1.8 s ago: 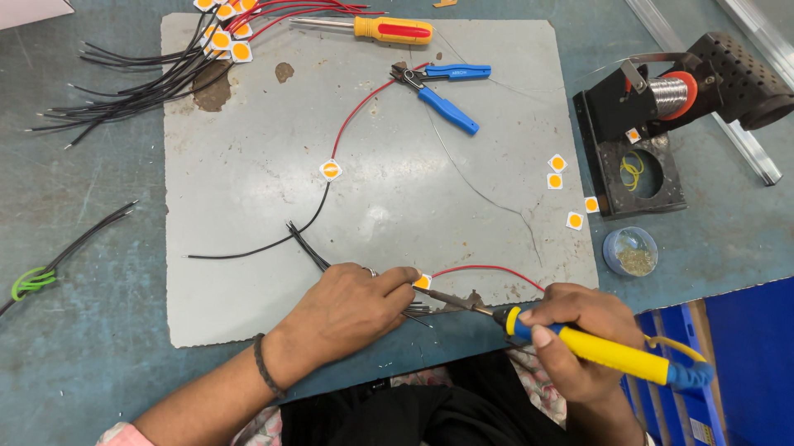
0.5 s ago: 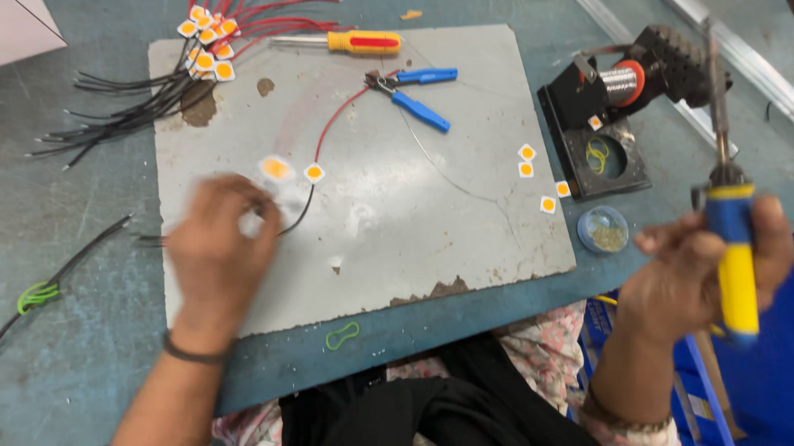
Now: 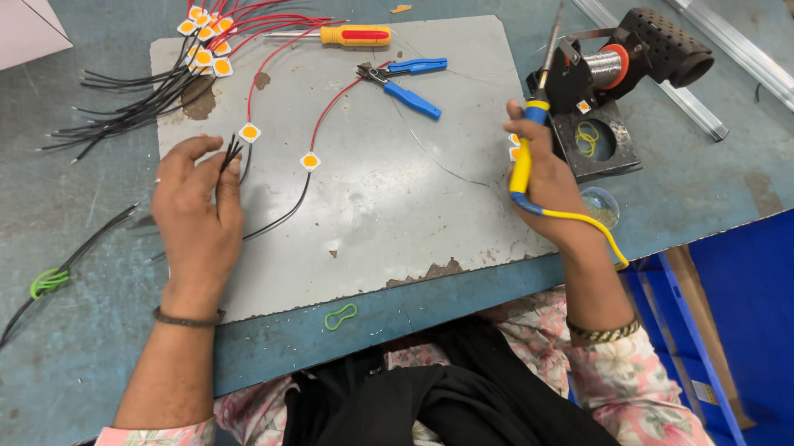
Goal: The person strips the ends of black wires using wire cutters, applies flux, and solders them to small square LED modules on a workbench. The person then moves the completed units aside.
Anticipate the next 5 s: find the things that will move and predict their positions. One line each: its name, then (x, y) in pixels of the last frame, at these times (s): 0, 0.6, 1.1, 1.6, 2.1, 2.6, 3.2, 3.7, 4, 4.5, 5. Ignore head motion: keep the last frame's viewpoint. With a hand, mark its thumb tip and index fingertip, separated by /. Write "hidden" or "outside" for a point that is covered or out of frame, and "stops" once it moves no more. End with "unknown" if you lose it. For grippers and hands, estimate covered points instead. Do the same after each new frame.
yellow and blue soldering iron: (531, 130) (478, 210) (494, 198) (472, 203) (454, 204) (447, 212) (581, 255) (539, 265) (530, 264) (533, 264) (569, 258)
small bunch of black wires: (205, 186) (287, 215) (359, 229) (336, 224) (336, 228) (351, 244) (350, 241) (344, 239) (343, 239) (343, 240) (350, 241)
small square LED module: (514, 154) (449, 223) (452, 219) (430, 231) (426, 227) (415, 238) stops
small square LED module: (514, 139) (439, 201) (447, 189) stops
left hand: (232, 166)/(226, 160) (338, 221)/(342, 200) (406, 242)/(404, 233) (382, 246)/(378, 231) (380, 250)/(379, 238) (395, 272)/(391, 246) (389, 261)/(393, 235) (385, 258)/(396, 225) (385, 258)/(397, 224) (385, 259)/(395, 227) (391, 261)/(396, 235)
right hand: (519, 172)/(511, 126) (465, 245)/(455, 215) (478, 230)/(477, 197) (436, 236)/(451, 206) (427, 232)/(431, 205) (423, 236)/(426, 210) (576, 254)/(570, 241) (517, 259)/(522, 253) (509, 259)/(514, 251) (512, 259)/(518, 253) (551, 252)/(555, 241)

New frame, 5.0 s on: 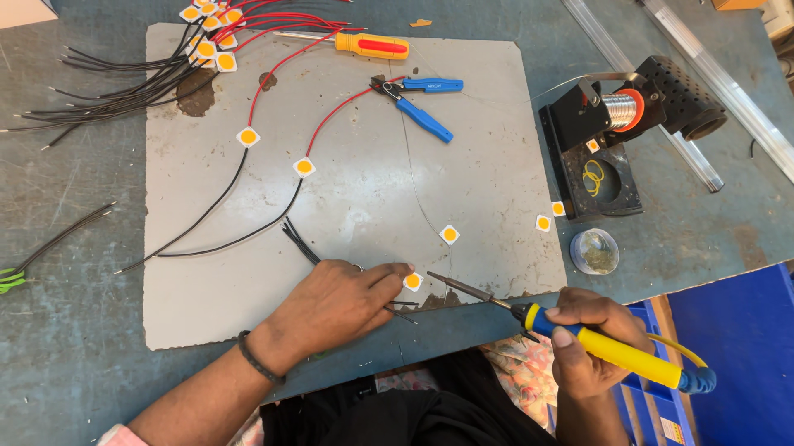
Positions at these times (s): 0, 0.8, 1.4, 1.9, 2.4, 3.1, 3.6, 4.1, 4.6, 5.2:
yellow and blue soldering iron: (576, 336) (555, 337) (546, 313) (585, 325) (591, 325) (589, 319) (586, 326) (575, 322) (547, 315) (554, 313)
right hand: (558, 327)/(561, 313) (533, 329)/(535, 318) (530, 308)/(527, 298) (572, 318)/(571, 305) (581, 320)/(576, 310) (576, 313)/(573, 302) (572, 327)/(570, 308) (558, 315)/(561, 302) (526, 309)/(528, 299) (535, 308)/(536, 296)

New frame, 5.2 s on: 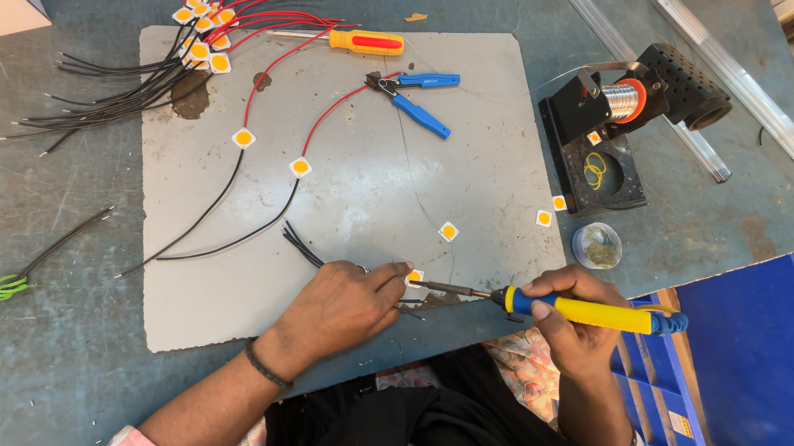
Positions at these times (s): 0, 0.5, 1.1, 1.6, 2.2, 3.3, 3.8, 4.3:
yellow and blue soldering iron: (556, 307) (550, 306) (569, 310) (500, 229) (463, 243) (445, 256) (458, 265) (609, 310)
small bunch of black wires: (344, 282) (344, 283) (343, 284) (249, 225) (283, 236) (332, 283) (339, 284) (342, 284)
small square LED module: (414, 278) (415, 277) (414, 278) (334, 193) (359, 195) stops
small square LED module: (449, 232) (449, 232) (449, 232) (449, 232) (424, 247) (411, 276) stops
left hand: (390, 308)/(386, 290) (392, 308)/(385, 291) (391, 307)/(384, 292) (317, 219)/(309, 208) (349, 236)/(353, 219) (385, 311)/(387, 291) (389, 316)/(381, 299) (394, 312)/(388, 291)
right hand: (536, 302)/(537, 291) (530, 303)/(531, 291) (554, 302)/(555, 286) (468, 256)/(482, 225) (444, 274)/(446, 245) (415, 286)/(426, 255) (434, 285)/(438, 253) (600, 309)/(587, 290)

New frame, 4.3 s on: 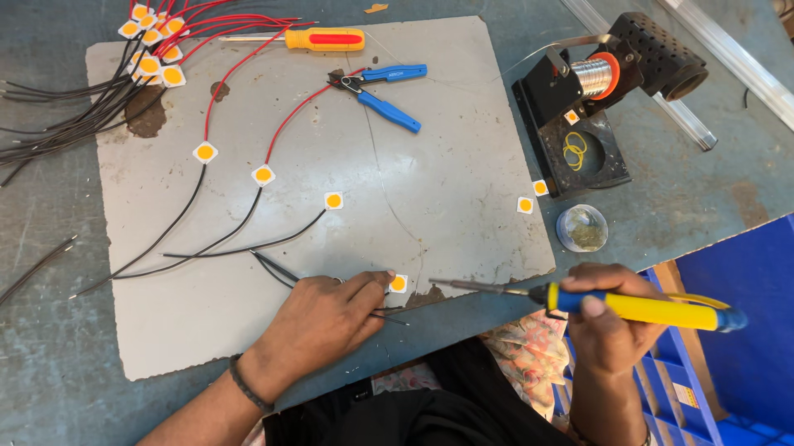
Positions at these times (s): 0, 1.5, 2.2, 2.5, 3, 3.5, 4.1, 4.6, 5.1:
yellow and blue soldering iron: (598, 304) (562, 310) (540, 305) (538, 305) (548, 306) (536, 306) (536, 308) (538, 311) (531, 304)
left hand: (380, 321)/(370, 300) (378, 324)/(380, 289) (376, 326)/(378, 296) (377, 319)/(375, 301) (377, 318)/(366, 309) (372, 311)/(363, 309) (368, 309)/(362, 307) stops
right hand: (588, 303)/(575, 284) (544, 310)/(536, 294) (518, 299)/(511, 287) (515, 302)/(508, 289) (525, 302)/(520, 288) (515, 303)/(509, 289) (512, 309)/(508, 291) (511, 311)/(508, 293) (505, 303)/(502, 289)

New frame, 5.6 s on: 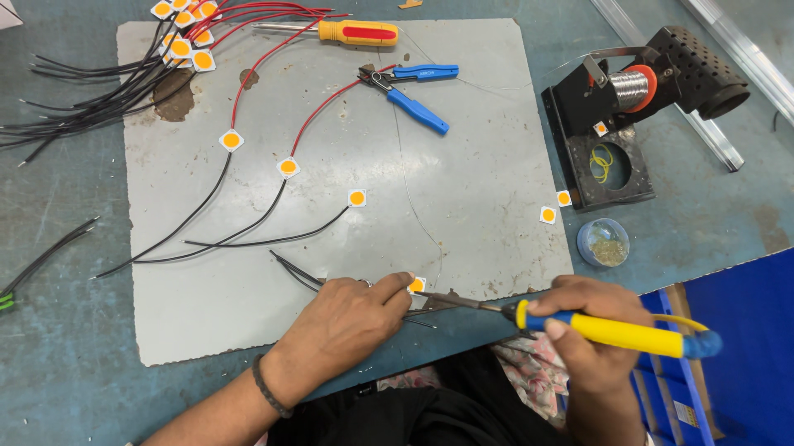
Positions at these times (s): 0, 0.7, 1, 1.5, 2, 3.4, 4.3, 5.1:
yellow and blue soldering iron: (568, 323) (608, 272) (581, 244) (509, 321) (530, 345) (522, 305) (507, 304) (568, 312)
small bunch of black wires: (342, 297) (334, 291) (250, 258) (280, 312) (406, 391) (401, 317) (394, 318) (391, 292)
small square LED module: (417, 285) (405, 280) (311, 171) stops
small square LED module: (548, 214) (548, 214) (538, 227) (469, 304) (483, 331) (477, 308) (459, 306) (457, 297)
left hand: (387, 307)/(383, 304) (385, 312)/(381, 293) (308, 237)/(298, 215) (339, 286)/(336, 273) (460, 392)/(462, 371) (458, 334)/(456, 319) (444, 342)/(446, 327) (442, 316)/(441, 306)
right hand: (546, 321)/(541, 302) (613, 292)/(613, 248) (551, 255)/(564, 230) (489, 330)/(493, 319) (493, 357)/(517, 352) (482, 324)/(506, 304) (470, 322)/(492, 306) (552, 333)/(566, 296)

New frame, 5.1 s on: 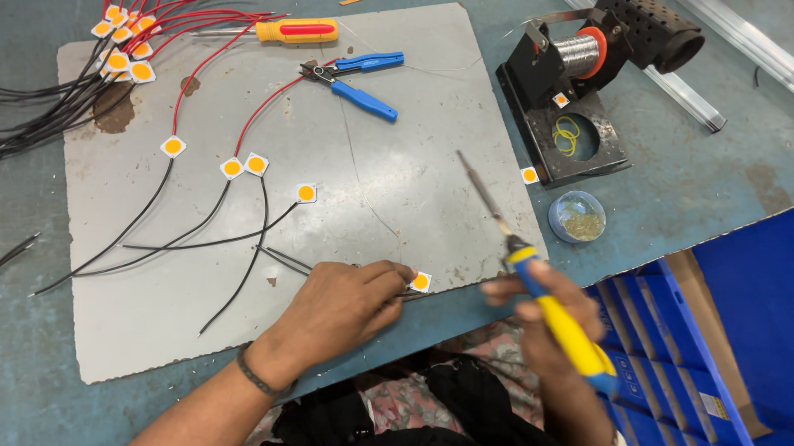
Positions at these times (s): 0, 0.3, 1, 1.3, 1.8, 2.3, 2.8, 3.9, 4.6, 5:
yellow and blue soldering iron: (540, 282) (628, 320) (574, 323) (569, 320) (607, 316) (580, 162) (526, 153) (530, 132) (549, 172) (551, 169)
small bunch of black wires: (335, 280) (333, 279) (336, 283) (337, 285) (339, 285) (298, 283) (121, 235) (179, 252) (191, 248) (197, 246)
small square LED module: (421, 282) (419, 282) (417, 283) (418, 284) (419, 286) (402, 272) (193, 161) (256, 172) (250, 167) (250, 167)
left hand: (397, 303)/(396, 291) (396, 301)/(396, 291) (395, 303)/(392, 293) (396, 306)/(391, 300) (397, 307)/(393, 298) (381, 296)/(370, 293) (170, 183)/(162, 178) (235, 194)/(235, 185) (251, 201)/(249, 193) (264, 202)/(261, 189)
right hand: (525, 309)/(536, 264) (628, 320)/(612, 292) (554, 312)/(554, 297) (549, 295)/(552, 300) (597, 297)/(595, 289) (547, 204)/(560, 165) (545, 196)/(507, 165) (546, 166)/(509, 146) (542, 211)/(524, 170) (540, 226)/(529, 174)

